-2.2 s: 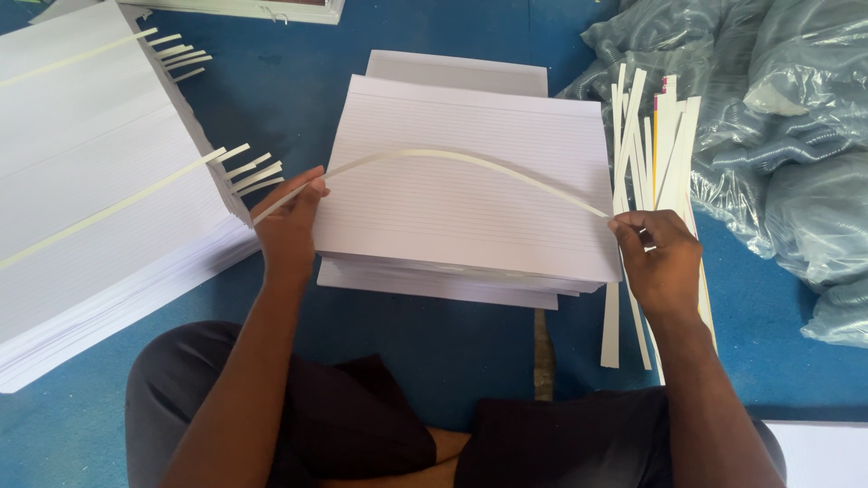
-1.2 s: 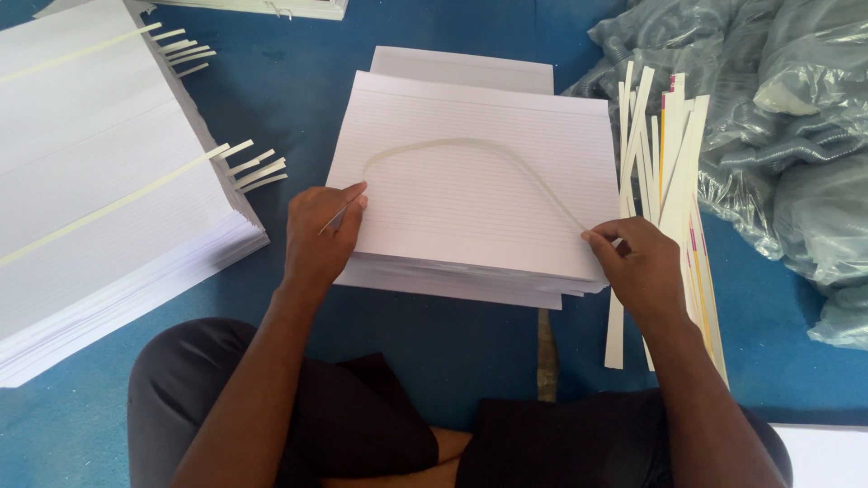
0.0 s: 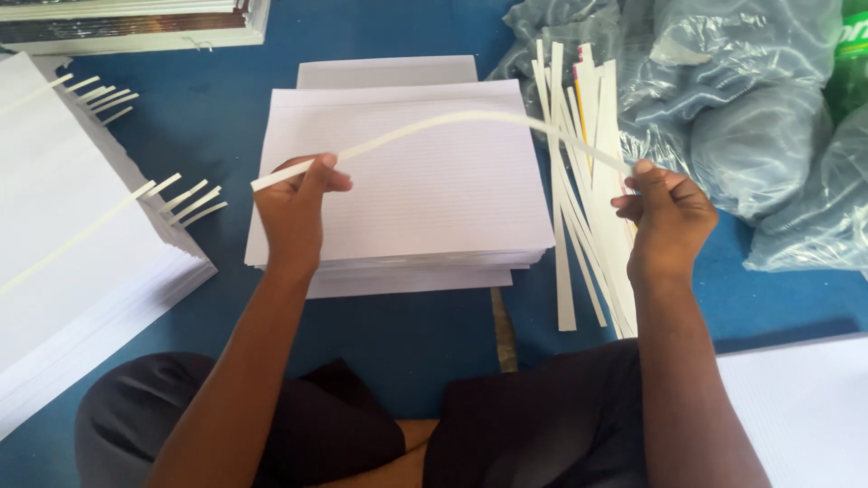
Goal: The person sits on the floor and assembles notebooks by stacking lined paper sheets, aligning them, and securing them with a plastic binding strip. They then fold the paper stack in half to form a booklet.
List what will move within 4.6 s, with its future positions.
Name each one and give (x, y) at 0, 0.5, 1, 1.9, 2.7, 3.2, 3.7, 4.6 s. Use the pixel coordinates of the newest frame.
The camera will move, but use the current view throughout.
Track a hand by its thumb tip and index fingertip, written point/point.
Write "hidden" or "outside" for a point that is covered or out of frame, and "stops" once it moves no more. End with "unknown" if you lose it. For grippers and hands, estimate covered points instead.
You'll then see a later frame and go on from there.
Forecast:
long thin white binding strip: (454, 118) (608, 96) (757, 191) outside outside outside stops
left hand: (329, 158)/(333, 158) (450, 117)/(451, 111) (593, 124)/(588, 130) (814, 288)/(806, 293) (789, 331)/(786, 336) (780, 330)/(774, 326) (796, 343)/(785, 330) (775, 405)/(790, 401)
right hand: (647, 162)/(641, 178) (810, 196)/(804, 207) outside outside outside outside outside outside

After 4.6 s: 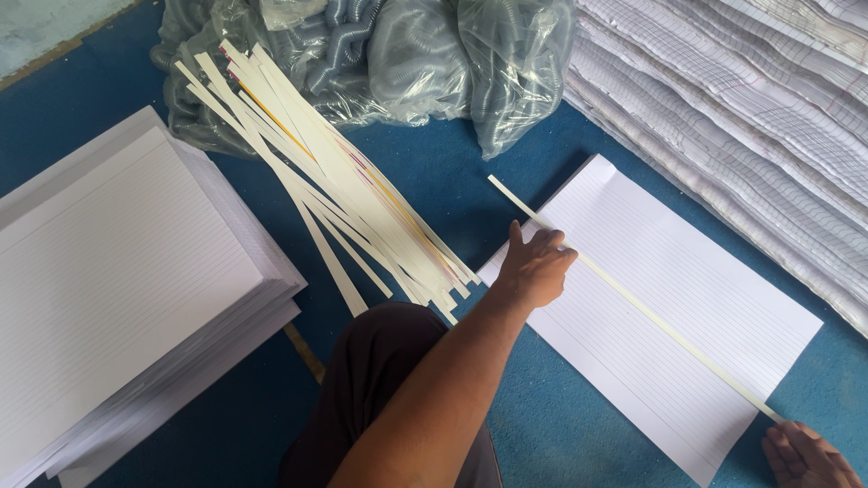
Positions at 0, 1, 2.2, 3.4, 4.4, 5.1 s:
long thin white binding strip: (633, 300) (638, 302) (507, 274) stops
left hand: (555, 271)/(567, 258) (550, 273)/(568, 256) (570, 229)/(579, 206) (279, 230)/(276, 207) (245, 298)/(230, 256) (245, 300)/(227, 257)
right hand: (794, 423)/(789, 425) (614, 330)/(648, 317) (625, 321)/(654, 316) (410, 190)/(432, 164) (250, 245)/(264, 244) (251, 247)/(263, 248)

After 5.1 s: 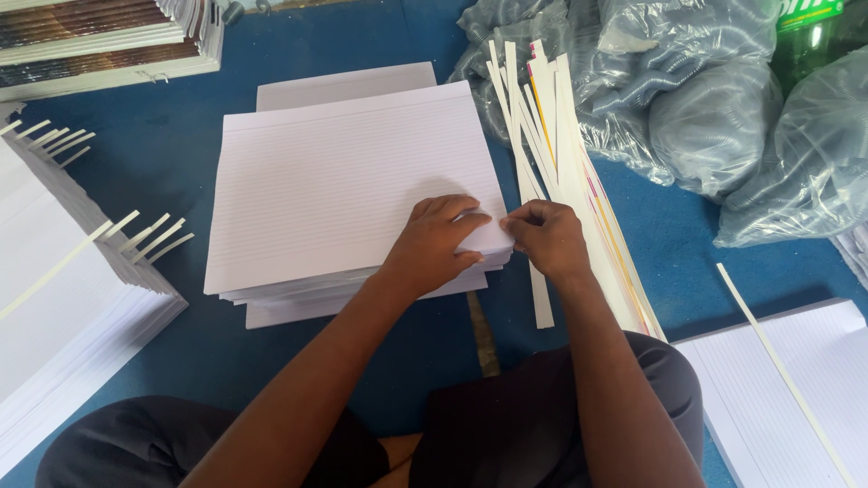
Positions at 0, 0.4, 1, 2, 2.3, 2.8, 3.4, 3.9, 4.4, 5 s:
left hand: (480, 263)/(488, 221) (483, 264)/(489, 221) (469, 266)/(472, 216) (471, 261)/(472, 217) (475, 268)/(472, 218) (472, 263)/(473, 219) (472, 265)/(474, 221) (480, 266)/(472, 221) (502, 188)/(465, 213) (486, 195)/(471, 201)
right hand: (504, 222)/(509, 227) (506, 223)/(510, 227) (505, 221)/(512, 223) (508, 228)/(512, 233) (507, 227)/(514, 223) (509, 232)/(517, 227) (507, 234)/(516, 228) (509, 228)/(518, 223) (477, 230)/(484, 206) (480, 227)/(488, 211)

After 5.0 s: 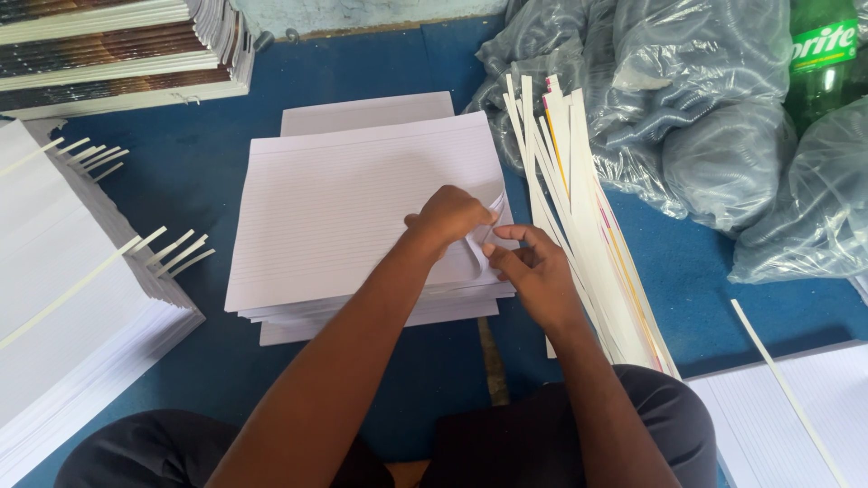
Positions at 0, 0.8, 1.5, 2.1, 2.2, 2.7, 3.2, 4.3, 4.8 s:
left hand: (495, 219)/(481, 224) (486, 220)/(484, 240) (501, 217)/(485, 238) (478, 241)/(490, 237) (479, 247)/(492, 239) (483, 248)/(487, 229) (492, 236)/(482, 240) (479, 235)/(483, 229) (485, 241)/(476, 217)
right hand: (488, 251)/(496, 235) (497, 239)/(506, 230) (502, 247)/(518, 234) (515, 248)/(513, 268) (517, 252)/(515, 278) (515, 257)/(508, 286) (511, 252)/(506, 279) (504, 248)/(509, 273) (513, 247)/(510, 283)

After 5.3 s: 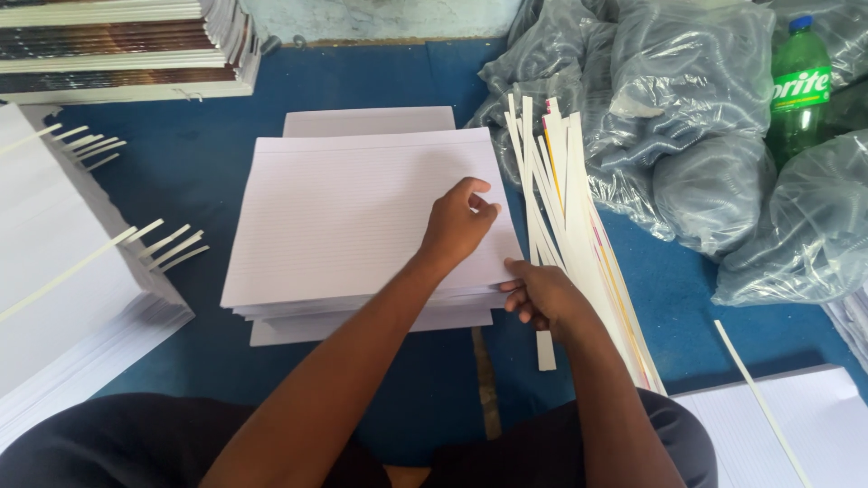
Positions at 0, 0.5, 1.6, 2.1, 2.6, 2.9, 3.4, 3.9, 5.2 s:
left hand: (497, 207)/(487, 190) (474, 193)/(470, 193) (463, 168)/(463, 170) (416, 158)/(443, 171) (404, 164)/(434, 177) (400, 166)/(430, 177) (394, 167)/(430, 176) (392, 169)/(432, 176) (454, 163)/(441, 164)
right hand: (511, 263)/(507, 293) (510, 261)/(510, 294) (476, 251)/(494, 254) (455, 280)/(476, 292) (458, 287)/(486, 302) (462, 288)/(490, 298) (471, 294)/(491, 299) stops

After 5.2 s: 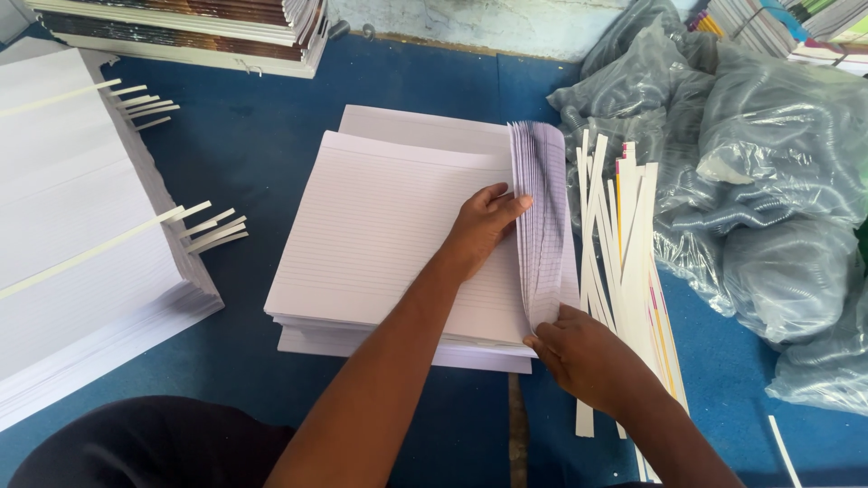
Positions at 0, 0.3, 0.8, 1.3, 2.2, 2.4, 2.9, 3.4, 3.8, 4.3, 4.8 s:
left hand: (528, 198)/(506, 191) (526, 199)/(506, 189) (525, 201)/(507, 189) (519, 211)/(483, 166) (541, 209)/(526, 190) (534, 208)/(528, 192) (537, 211)/(529, 192) (534, 210)/(531, 195) (525, 212)/(516, 175) (544, 209)/(531, 198) (543, 212)/(535, 195)

